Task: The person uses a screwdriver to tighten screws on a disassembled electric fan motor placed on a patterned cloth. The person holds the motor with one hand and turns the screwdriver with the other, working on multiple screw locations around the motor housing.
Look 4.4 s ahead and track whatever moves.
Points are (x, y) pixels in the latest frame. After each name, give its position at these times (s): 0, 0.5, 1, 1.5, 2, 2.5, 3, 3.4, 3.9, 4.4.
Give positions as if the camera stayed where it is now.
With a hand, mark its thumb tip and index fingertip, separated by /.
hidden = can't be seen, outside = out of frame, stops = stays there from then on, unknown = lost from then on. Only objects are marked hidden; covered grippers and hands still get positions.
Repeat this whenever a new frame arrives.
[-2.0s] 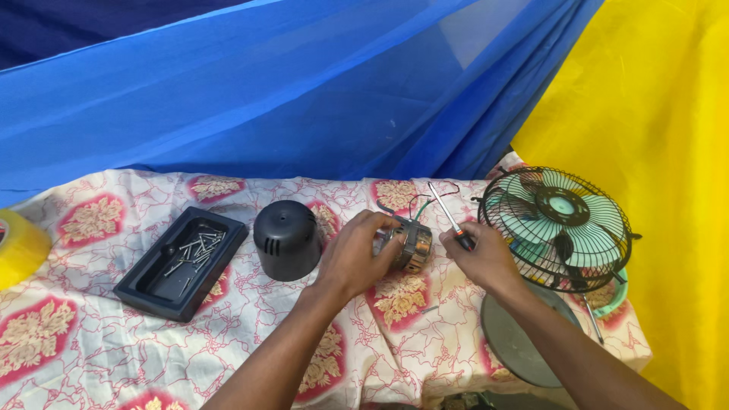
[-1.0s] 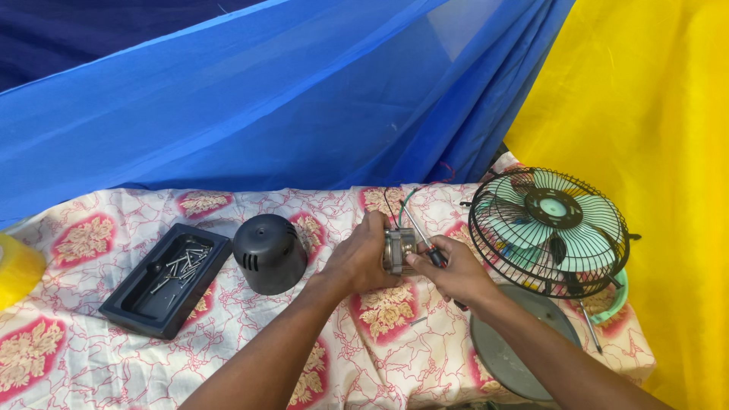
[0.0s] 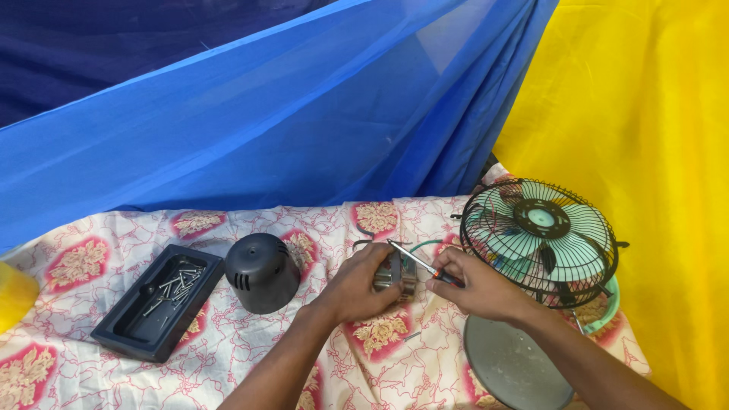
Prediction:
metal fan motor with wires: (394, 271) (395, 260) (401, 258) (403, 259) (401, 259) (397, 260) stops
screwdriver with black and red handle: (433, 271) (459, 269) (463, 272) (462, 271) (461, 276) (460, 278) (458, 278) (453, 278) stops
left hand: (396, 290)/(393, 251) (402, 275)/(383, 229) (404, 281)/(391, 234) (418, 278)/(398, 237) (415, 281)/(399, 235) (410, 282)/(393, 237) (409, 280)/(393, 233) (407, 281)/(396, 237) (407, 287)/(394, 240) (409, 288)/(394, 240)
right hand: (424, 284)/(429, 274) (463, 281)/(456, 272) (469, 285)/(460, 271) (467, 286)/(458, 274) (468, 289)/(459, 279) (465, 294)/(458, 282) (463, 292)/(457, 282) (457, 290)/(453, 290) (455, 292)/(446, 273) (462, 292)/(452, 273)

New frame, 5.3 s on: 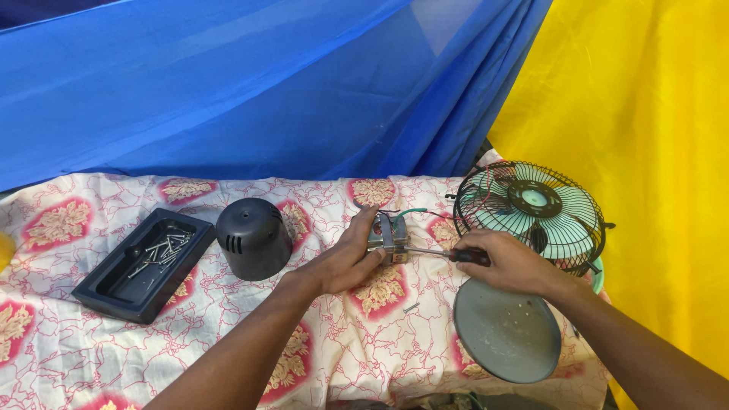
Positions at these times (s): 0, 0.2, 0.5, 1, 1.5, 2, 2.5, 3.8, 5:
right hand: (460, 269)/(456, 255) (462, 266)/(462, 243) (464, 270)/(459, 255) (460, 273)/(461, 255) (455, 271)/(462, 244) (462, 262)/(478, 251) (469, 264)/(473, 247) (471, 267)/(469, 251) (466, 263)/(461, 245)

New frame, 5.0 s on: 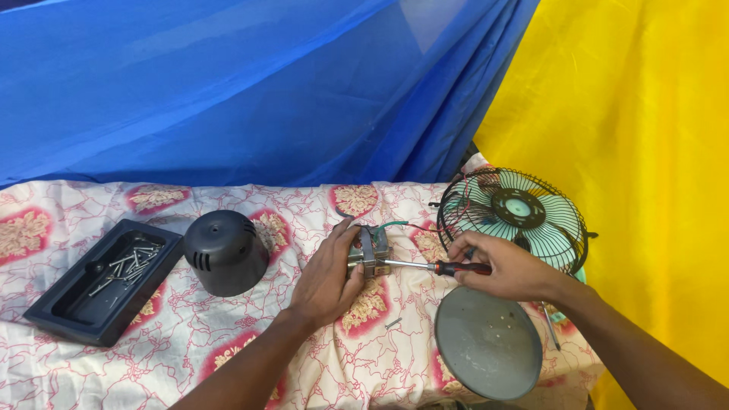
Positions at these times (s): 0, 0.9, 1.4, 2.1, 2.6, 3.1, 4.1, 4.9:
left hand: (360, 267)/(352, 225) (363, 271)/(357, 230) (362, 271)/(356, 231) (363, 271)/(357, 232) (370, 270)/(363, 232) (372, 268)/(365, 233) (367, 271)/(358, 233) (366, 270)/(357, 232)
right hand: (456, 280)/(451, 261) (459, 257)/(484, 278) (459, 276)/(466, 259) (452, 266)/(473, 275) (457, 271)/(471, 277) (455, 246)/(466, 271) (452, 266)/(475, 280) (455, 282)/(453, 262)

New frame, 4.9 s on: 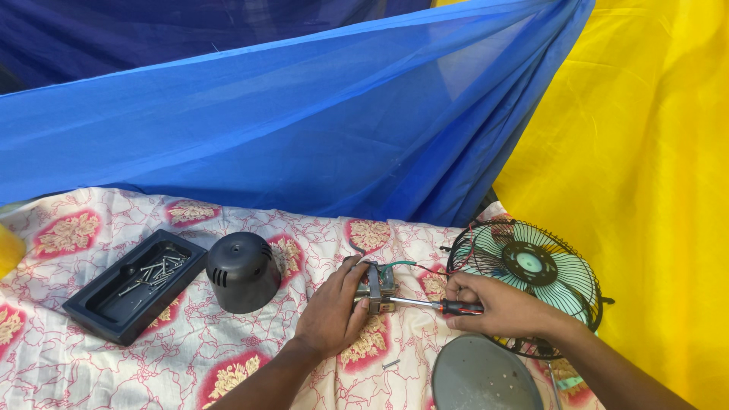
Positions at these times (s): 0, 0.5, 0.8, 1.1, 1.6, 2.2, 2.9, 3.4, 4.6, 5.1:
right hand: (450, 327)/(452, 307) (445, 325)/(448, 320) (449, 311)/(455, 317) (451, 316)/(459, 318) (452, 319)/(460, 326) (452, 313)/(461, 320) (460, 311)/(458, 302) (464, 311)/(458, 289) (444, 314)/(442, 302) (450, 316)/(444, 298)

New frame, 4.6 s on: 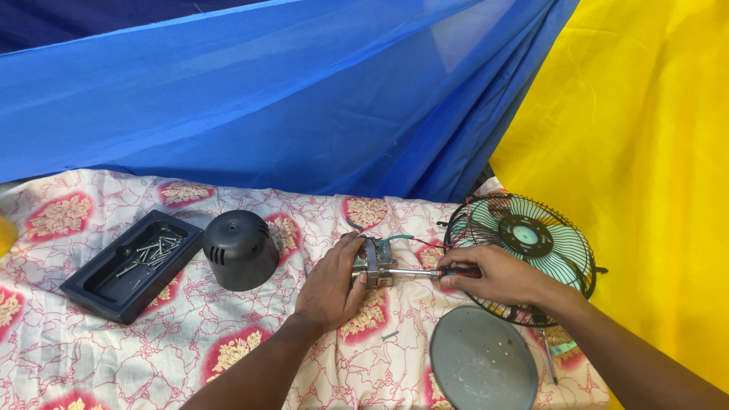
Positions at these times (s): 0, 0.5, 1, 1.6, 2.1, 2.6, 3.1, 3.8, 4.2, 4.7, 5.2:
screwdriver with black and red handle: (435, 272) (439, 274) (436, 273) (420, 287) (438, 282) (438, 283) (441, 285) (438, 277) (438, 277) stops
right hand: (444, 285)/(442, 274) (450, 286)/(443, 270) (445, 285)/(441, 270) (426, 292)/(426, 298) (450, 291)/(444, 284) (448, 292)/(442, 284) (449, 293)/(444, 285) (448, 287)/(440, 282) (447, 285)/(438, 277) (450, 280)/(440, 260) (448, 284)/(437, 264)

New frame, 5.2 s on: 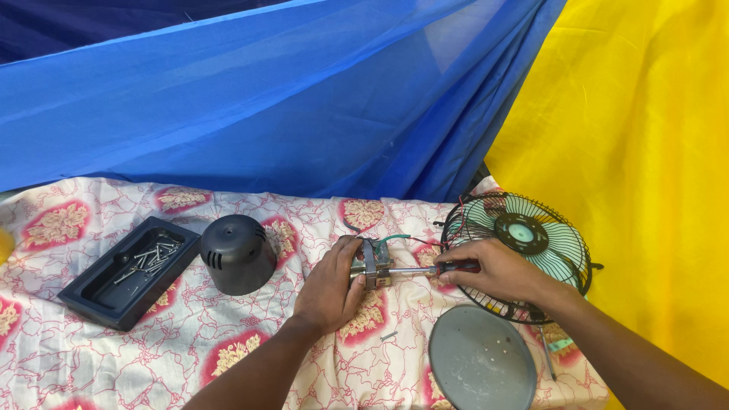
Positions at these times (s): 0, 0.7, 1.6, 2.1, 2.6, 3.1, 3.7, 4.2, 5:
right hand: (446, 281)/(435, 261) (445, 279)/(442, 258) (448, 285)/(445, 271) (441, 286)/(440, 271) (444, 287)/(445, 270) (442, 289)/(447, 273) (439, 288)/(439, 256) (440, 289)/(443, 261) (435, 293)/(441, 280)

